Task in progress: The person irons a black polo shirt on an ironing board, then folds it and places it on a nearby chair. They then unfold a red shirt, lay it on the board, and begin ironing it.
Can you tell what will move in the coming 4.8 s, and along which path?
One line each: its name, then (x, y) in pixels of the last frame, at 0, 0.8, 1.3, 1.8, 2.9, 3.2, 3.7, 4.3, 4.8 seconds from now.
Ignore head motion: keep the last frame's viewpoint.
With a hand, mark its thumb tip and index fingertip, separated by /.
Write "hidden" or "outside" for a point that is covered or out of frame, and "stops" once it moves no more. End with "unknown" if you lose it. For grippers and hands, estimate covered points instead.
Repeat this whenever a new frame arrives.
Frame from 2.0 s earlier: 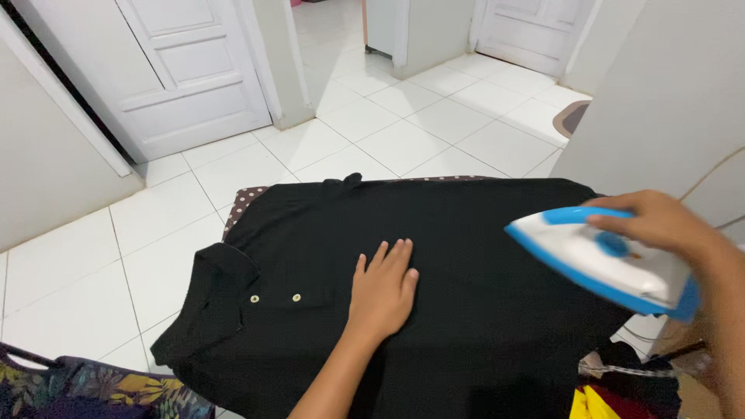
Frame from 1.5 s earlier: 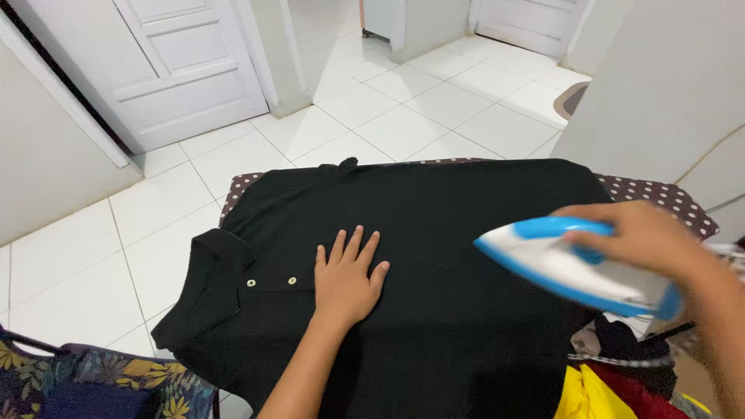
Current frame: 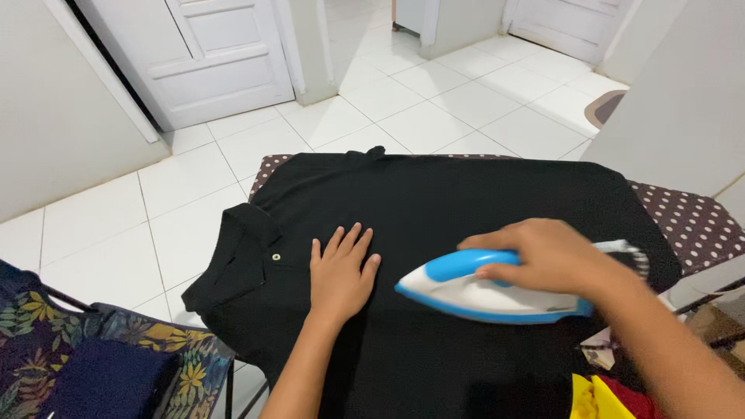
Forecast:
blue and white iron: (495, 287) (521, 278) (643, 242) (595, 226) (641, 200) (541, 230) (677, 247) (622, 270) (555, 283)
left hand: (376, 257)/(367, 231) (374, 259)/(366, 230) (379, 251)/(371, 229) (439, 209)/(424, 186) (437, 209)/(424, 186) (432, 207)/(424, 187) (431, 207)/(423, 187) (431, 210)/(422, 188) (405, 232)/(400, 210)
right hand: (477, 278)/(462, 247) (512, 260)/(505, 237) (630, 202)/(648, 202) (577, 191)/(585, 191) (625, 149)/(646, 159) (522, 195)/(528, 196) (668, 198)/(699, 209) (614, 233)/(625, 236) (535, 243)/(543, 242)

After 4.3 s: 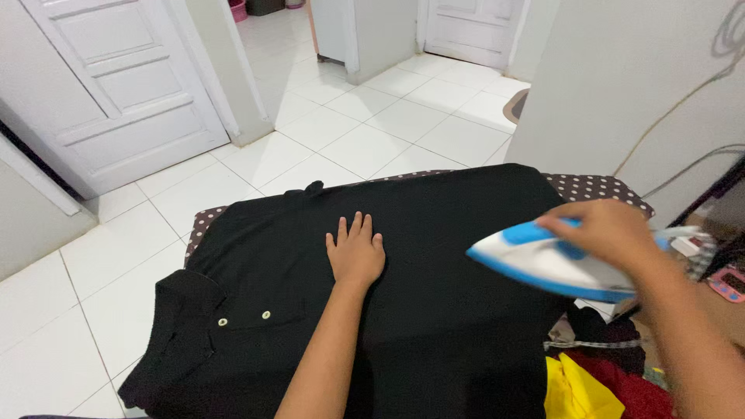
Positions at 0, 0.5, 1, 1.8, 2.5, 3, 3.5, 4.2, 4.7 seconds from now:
blue and white iron: (556, 261) (499, 287) (537, 232) (529, 254) (483, 267) (553, 237) (573, 214) (518, 211) (493, 198)
left hand: (378, 236)/(367, 216) (355, 263)/(347, 242) (344, 265)/(339, 243) (344, 265)/(338, 243) (343, 263)/(337, 241) (346, 263)/(340, 241) (345, 266)/(340, 243) (395, 224)/(383, 204) (399, 226)/(385, 205)
right hand: (542, 228)/(553, 229) (473, 253)/(482, 249) (516, 186)/(535, 193) (519, 210)/(533, 218) (470, 222)/(481, 234) (545, 188)/(558, 201) (571, 165)/(581, 184) (512, 167)/(520, 181) (483, 157)/(496, 174)

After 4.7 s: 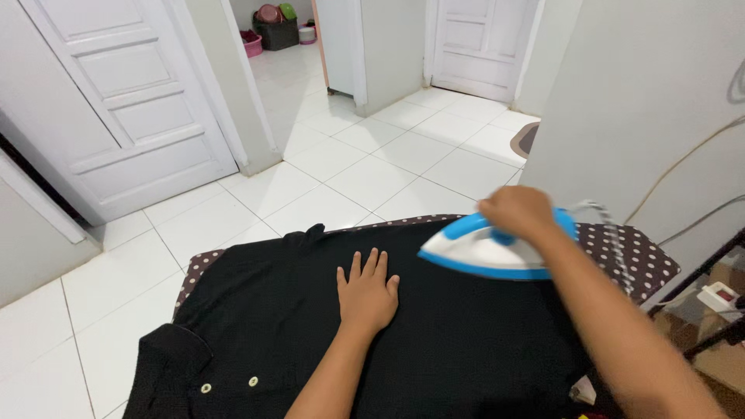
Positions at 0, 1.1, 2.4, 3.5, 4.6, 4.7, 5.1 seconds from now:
blue and white iron: (495, 248) (504, 281) (554, 326) (541, 317) (592, 272) (550, 279) (520, 249)
right hand: (483, 205)/(498, 222) (491, 239)/(506, 255) (550, 275)/(558, 290) (534, 267)/(541, 276) (589, 225)/(602, 237) (539, 234)/(552, 241) (515, 199)/(528, 215)

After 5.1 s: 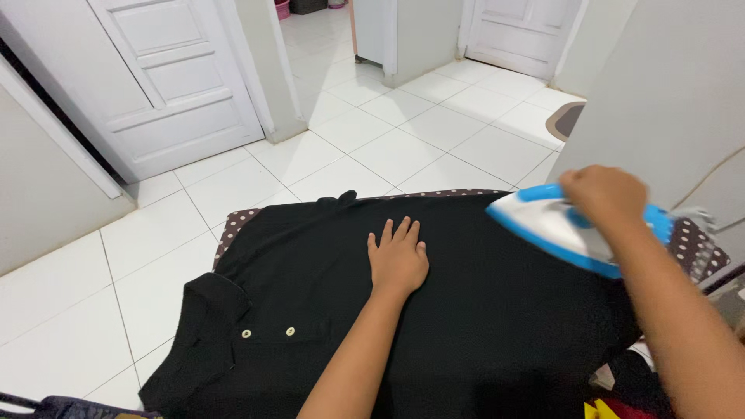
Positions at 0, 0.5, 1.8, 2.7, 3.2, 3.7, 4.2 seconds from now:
blue and white iron: (568, 229) (697, 308) (296, 247) (299, 235) (318, 245) (321, 262) (289, 283)
left hand: (420, 245)/(414, 223) (425, 255)/(417, 231) (236, 233)/(230, 231) (234, 243)/(239, 224) (230, 255)/(222, 231) (267, 322)/(245, 291) (271, 323)/(221, 282)
right hand: (570, 176)/(580, 194) (691, 248)/(705, 247) (302, 228)/(291, 203) (296, 217)/(288, 195) (321, 223)/(311, 203) (324, 240)/(314, 214) (285, 261)/(280, 235)

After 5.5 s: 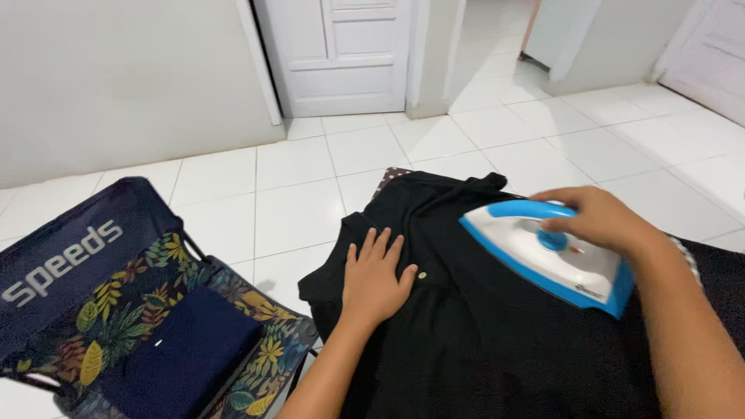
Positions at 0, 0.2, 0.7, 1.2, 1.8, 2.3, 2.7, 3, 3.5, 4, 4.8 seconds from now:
blue and white iron: (549, 253) (630, 285) outside outside outside outside stops
black polo shirt: (512, 312) (512, 312) (512, 312) (512, 312) (512, 312) (518, 338) (561, 365) (569, 366) (539, 371) (543, 368) outside
left hand: (413, 268)/(398, 237) (413, 267)/(398, 236) (414, 264)/(397, 235) (608, 371)/(594, 322) (610, 363)/(607, 329) (350, 311)/(317, 291) (322, 318)/(325, 312) (297, 313)/(309, 312) (280, 317)/(277, 307) (365, 246)/(349, 235) (287, 234)/(287, 216)
right hand: (544, 232)/(537, 203) (612, 258)/(613, 230) outside outside outside outside outside outside outside outside unknown

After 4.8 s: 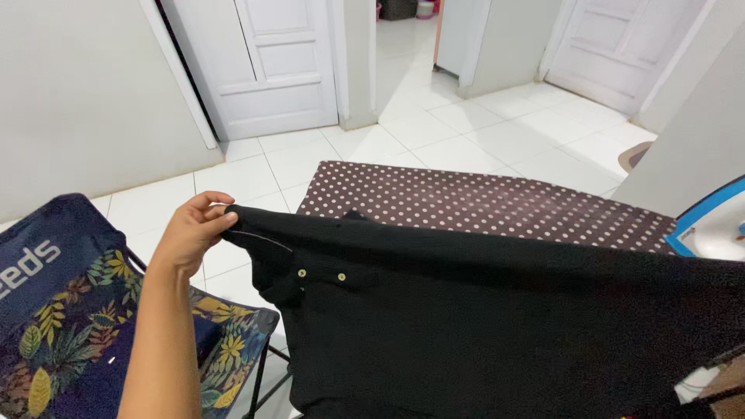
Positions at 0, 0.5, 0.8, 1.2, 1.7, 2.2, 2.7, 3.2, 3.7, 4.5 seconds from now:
black polo shirt: (477, 320) (490, 293) (475, 277) (456, 208) (453, 171) (489, 125) (492, 186) (450, 184) (457, 172) (480, 163)
left hand: (237, 217)/(235, 203) (250, 158)/(258, 149) (361, 90)/(368, 89) outside (332, 87)/(327, 81) (307, 64)/(303, 57) (363, 185)/(365, 159) (359, 162)/(361, 159) (366, 139)/(363, 124) (280, 100)/(283, 92)

